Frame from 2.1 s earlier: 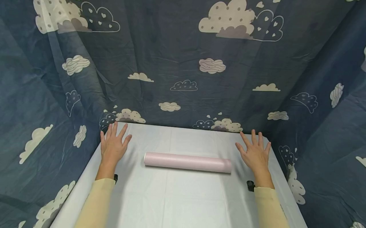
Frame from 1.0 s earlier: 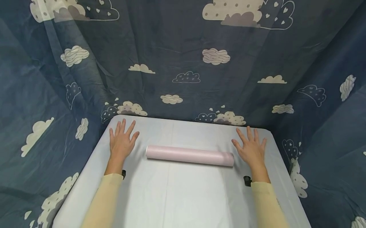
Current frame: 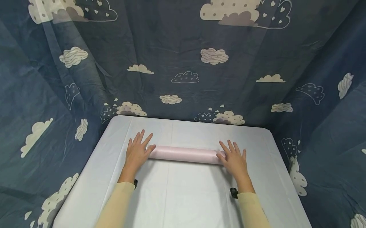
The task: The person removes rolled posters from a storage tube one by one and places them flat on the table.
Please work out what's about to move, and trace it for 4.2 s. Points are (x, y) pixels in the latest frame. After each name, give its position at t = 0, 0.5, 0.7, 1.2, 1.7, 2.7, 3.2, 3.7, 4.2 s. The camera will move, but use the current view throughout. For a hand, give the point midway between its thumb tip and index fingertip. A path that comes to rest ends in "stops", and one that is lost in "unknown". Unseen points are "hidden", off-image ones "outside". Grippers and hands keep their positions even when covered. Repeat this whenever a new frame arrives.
pink storage tube: (189, 155) (189, 155) (189, 154) (188, 154) (189, 154) (189, 153) (190, 154) (194, 153) (200, 153)
left hand: (160, 139) (164, 149) (164, 150) (164, 151) (164, 151) (166, 153) (166, 153) (171, 153) (177, 154)
right hand: (224, 147) (222, 153) (222, 155) (222, 156) (222, 154) (222, 151) (220, 150) (211, 148) unknown

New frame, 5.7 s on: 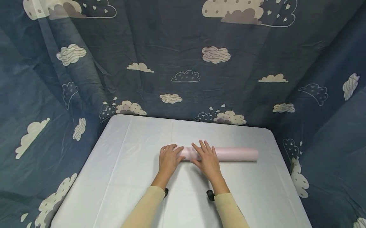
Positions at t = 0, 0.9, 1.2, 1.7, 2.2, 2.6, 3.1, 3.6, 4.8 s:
pink storage tube: (214, 154) (220, 155) (222, 155) stops

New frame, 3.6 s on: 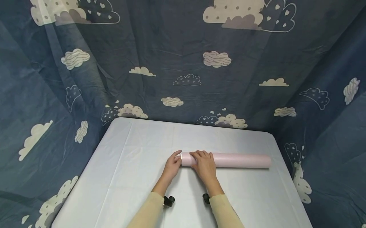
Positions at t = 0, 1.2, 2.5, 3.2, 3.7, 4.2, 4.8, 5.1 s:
pink storage tube: (226, 160) (226, 160) (231, 160) (234, 160) (237, 160) (238, 161) stops
left hand: (186, 153) (183, 154) (183, 155) (183, 154) (182, 154) (182, 155) (180, 155) (177, 155)
right hand: (196, 158) (196, 158) (201, 159) (205, 159) (207, 159) stops

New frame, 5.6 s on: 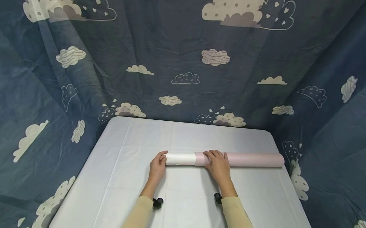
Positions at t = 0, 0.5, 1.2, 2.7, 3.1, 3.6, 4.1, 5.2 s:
white rolled poster: (180, 159) (179, 159) (177, 159) (174, 160) (173, 160) (172, 160) stops
left hand: (172, 154) (169, 154) (165, 154) (158, 155) (157, 155) (156, 155) (156, 155) (152, 155)

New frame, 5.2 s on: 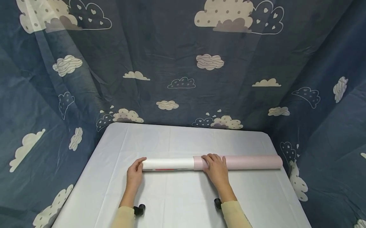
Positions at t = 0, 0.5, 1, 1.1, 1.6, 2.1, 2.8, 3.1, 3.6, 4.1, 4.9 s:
white rolled poster: (168, 164) (166, 164) (165, 164) (164, 164) (162, 164) (160, 164) (158, 164) (156, 165) (152, 165) (147, 168) (147, 169)
left hand: (150, 159) (147, 160) (143, 160) (143, 160) (138, 160) (134, 160) (128, 161) (125, 161) (118, 161) (109, 163) (110, 165)

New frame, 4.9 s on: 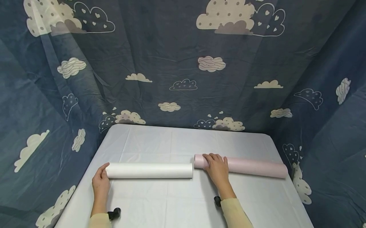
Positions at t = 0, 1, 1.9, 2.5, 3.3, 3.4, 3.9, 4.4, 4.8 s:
pink storage tube: (240, 166) (240, 176) stops
right hand: (209, 160) (209, 156) (216, 158) (242, 167) (268, 183) (269, 184) (271, 186) (271, 185) (269, 182)

